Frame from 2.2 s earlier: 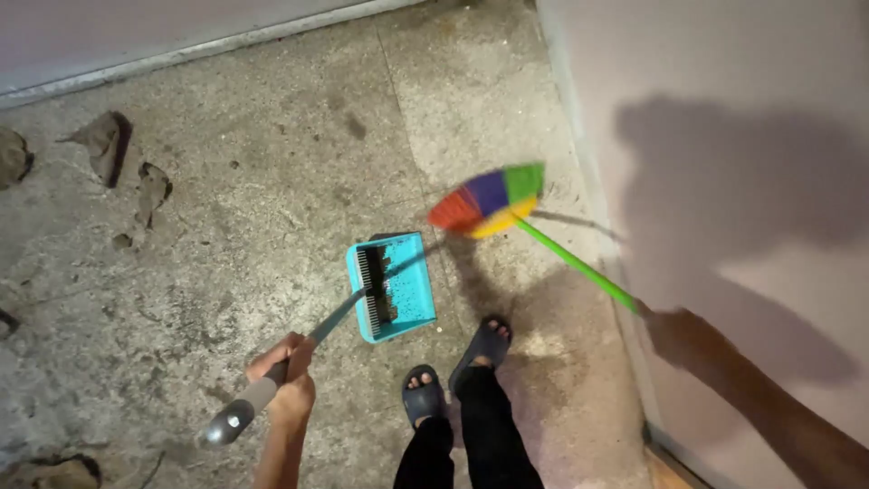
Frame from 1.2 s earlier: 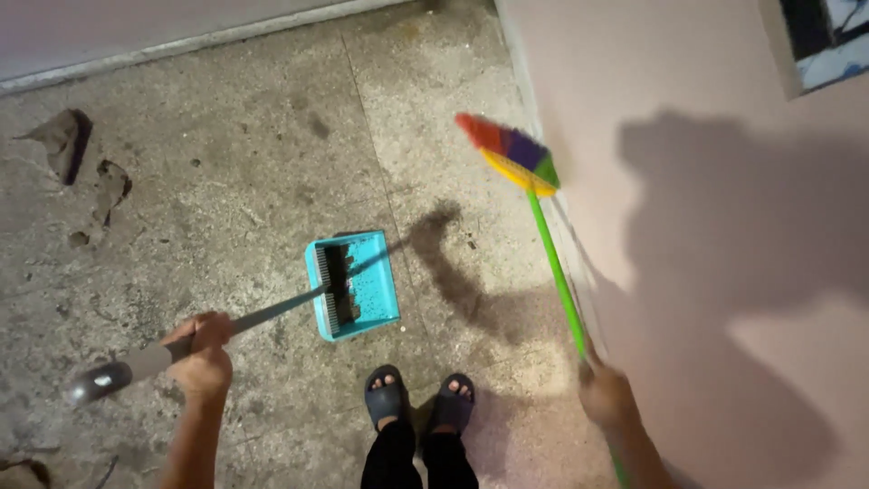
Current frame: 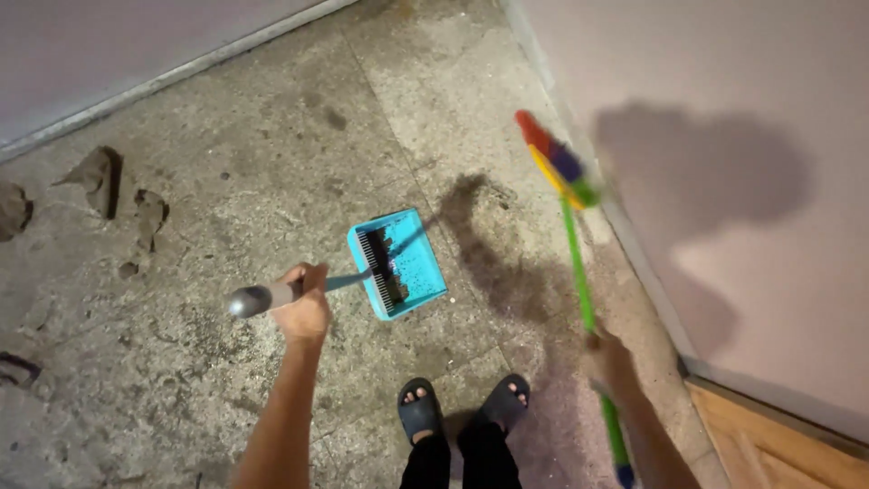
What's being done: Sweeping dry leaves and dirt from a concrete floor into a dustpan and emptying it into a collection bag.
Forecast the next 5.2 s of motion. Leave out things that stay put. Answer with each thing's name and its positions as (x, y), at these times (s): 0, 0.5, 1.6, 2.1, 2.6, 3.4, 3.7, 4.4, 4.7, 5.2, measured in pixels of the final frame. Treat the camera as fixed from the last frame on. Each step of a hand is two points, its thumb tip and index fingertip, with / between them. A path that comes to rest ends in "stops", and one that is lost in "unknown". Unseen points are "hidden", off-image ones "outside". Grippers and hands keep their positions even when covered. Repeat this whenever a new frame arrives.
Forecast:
multicolored broom with green handle: (568, 215) (556, 221) (448, 302) (483, 274) (473, 241) (442, 262) (380, 336) (362, 366) (404, 321) (383, 326)
turquoise dustpan with long gray handle: (395, 264) (408, 265) (399, 274) (400, 273) (381, 286) (353, 323) (341, 344) (318, 376) (314, 384) (314, 394)
left hand: (318, 262)/(320, 286) (317, 262)/(318, 289) (315, 269)/(309, 293) (316, 264)/(321, 289) (264, 300)/(266, 316) (227, 372)/(242, 387) (237, 390)/(250, 402) (214, 460)/(226, 471) outside outside
right hand: (589, 333)/(594, 315) (605, 386)/(608, 355) (542, 445)/(528, 443) (525, 406)/(521, 389) (553, 423)/(552, 394) (529, 437)/(525, 398) (494, 484)/(485, 452) outside/(475, 473) (490, 486)/(486, 447) outside/(516, 468)

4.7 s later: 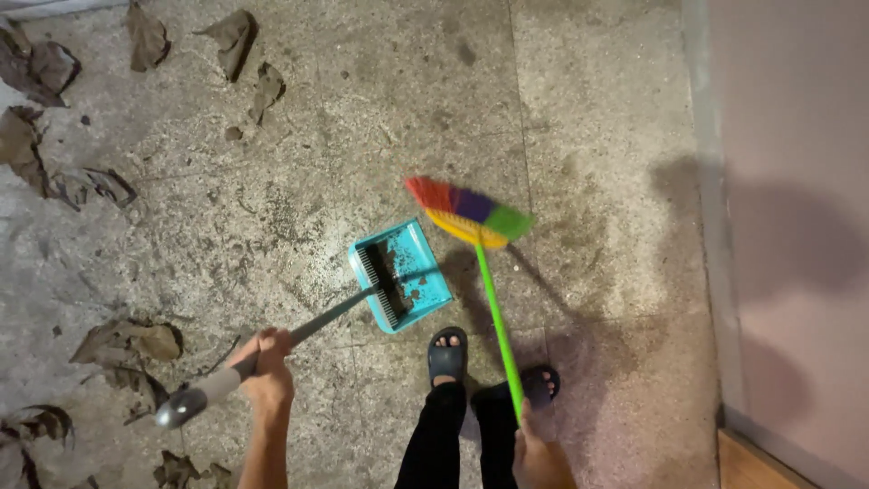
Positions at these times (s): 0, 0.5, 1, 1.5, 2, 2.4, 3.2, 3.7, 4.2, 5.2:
multicolored broom with green handle: (482, 258) (458, 256) (430, 307) (574, 207) (649, 240) (558, 270) (484, 352) (474, 344) (441, 335) (397, 386)
turquoise dustpan with long gray handle: (398, 276) (398, 284) (393, 300) (451, 301) (500, 257) (509, 275) (419, 399) (365, 434) (332, 476) (310, 486)
left hand: (270, 333)/(287, 339) (280, 337)/(290, 361) (278, 331)/(292, 346) (346, 286)/(343, 304) (415, 215)/(414, 231) (433, 216)/(425, 235) (341, 365)/(341, 381) (271, 422)/(276, 432) (232, 470)/outside outside
right hand: (518, 434)/(524, 400) (545, 463)/(546, 429) (527, 477)/(516, 448) (610, 373)/(616, 345) (649, 349)/(650, 333) (637, 419)/(632, 392) (526, 422)/(530, 398) (520, 409)/(513, 403) (505, 442)/(499, 409) (521, 488)/(514, 457)

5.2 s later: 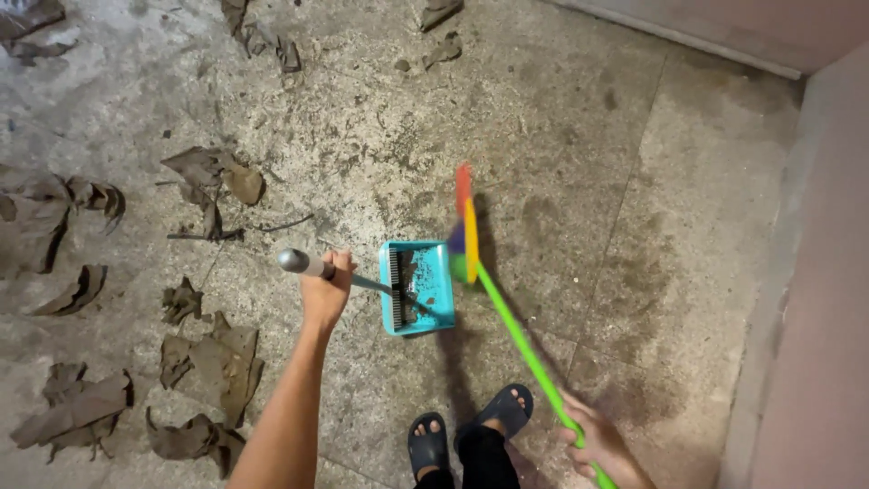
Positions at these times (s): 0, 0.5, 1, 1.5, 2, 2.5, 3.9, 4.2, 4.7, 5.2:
multicolored broom with green handle: (485, 278) (523, 295) (495, 230) (364, 314) (341, 250) (284, 311) (280, 365) (299, 450) (288, 370) (270, 425)
turquoise dustpan with long gray handle: (415, 287) (421, 286) (388, 295) (301, 329) (260, 368) (248, 406) outside outside outside outside
left hand: (346, 254)/(351, 270) (348, 252)/(352, 274) (263, 292)/(284, 299) (162, 362)/(181, 362) (126, 440)/(150, 451) (134, 486)/(157, 487) outside outside outside outside
right hand: (568, 405)/(560, 388) (570, 379)/(562, 364) (560, 364)/(558, 346) (461, 403)/(454, 387) (419, 321)/(415, 304) (416, 350)/(409, 335) (396, 389)/(386, 370) (409, 436)/(401, 420) (396, 390)/(395, 379) (405, 423)/(392, 405)

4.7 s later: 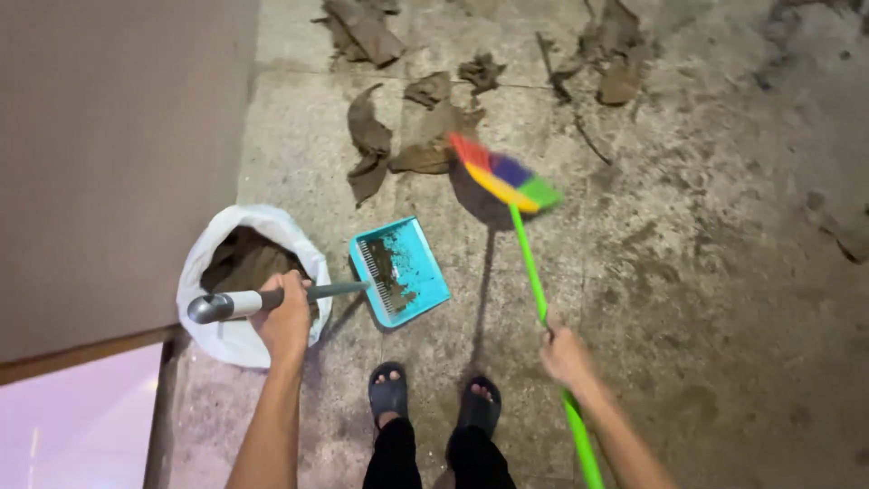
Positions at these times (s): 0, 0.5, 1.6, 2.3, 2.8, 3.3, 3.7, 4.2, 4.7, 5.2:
multicolored broom with green handle: (517, 220) (476, 228) (402, 335) (372, 354) (431, 332) (396, 301) (405, 334) (381, 372) (390, 410) outside
turquoise dustpan with long gray handle: (398, 272) (388, 273) (346, 336) (312, 408) (329, 450) outside outside outside outside outside
left hand: (295, 273)/(304, 286) (291, 278)/(296, 302) (257, 347)/(260, 372) (252, 429)/(256, 450) outside outside outside outside outside outside
right hand: (544, 337)/(543, 328) (540, 366)/(537, 341) (506, 434)/(497, 406) (507, 477)/(498, 445) (527, 393)/(532, 399) (494, 356)/(483, 336) (550, 402)/(526, 375) (534, 421)/(512, 392) (561, 446)/(528, 422) outside/(304, 472)

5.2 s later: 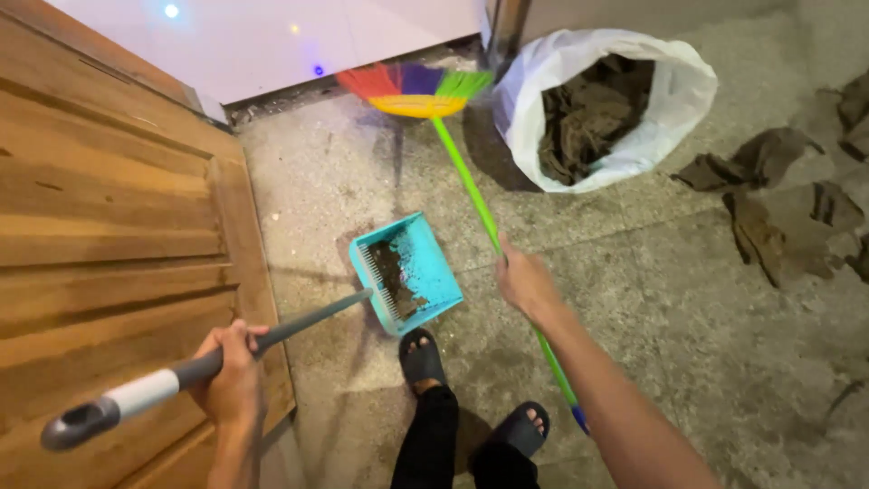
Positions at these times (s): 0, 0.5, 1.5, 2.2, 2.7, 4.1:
multicolored broom with green handle: (443, 132) (498, 251) (541, 235) (614, 321) (630, 300) (423, 345)
turquoise dustpan with long gray handle: (403, 273) (342, 276) (475, 373) (478, 416) (466, 413) outside
left hand: (238, 322)/(247, 353) (183, 362)/(197, 388) (369, 433)/(387, 437) (373, 432)/(384, 430) (335, 459)/(350, 450) outside
right hand: (500, 260)/(500, 233) (632, 371)/(617, 339) (636, 350)/(623, 329) (656, 419)/(655, 420) (693, 410)/(683, 399) (541, 440)/(526, 412)

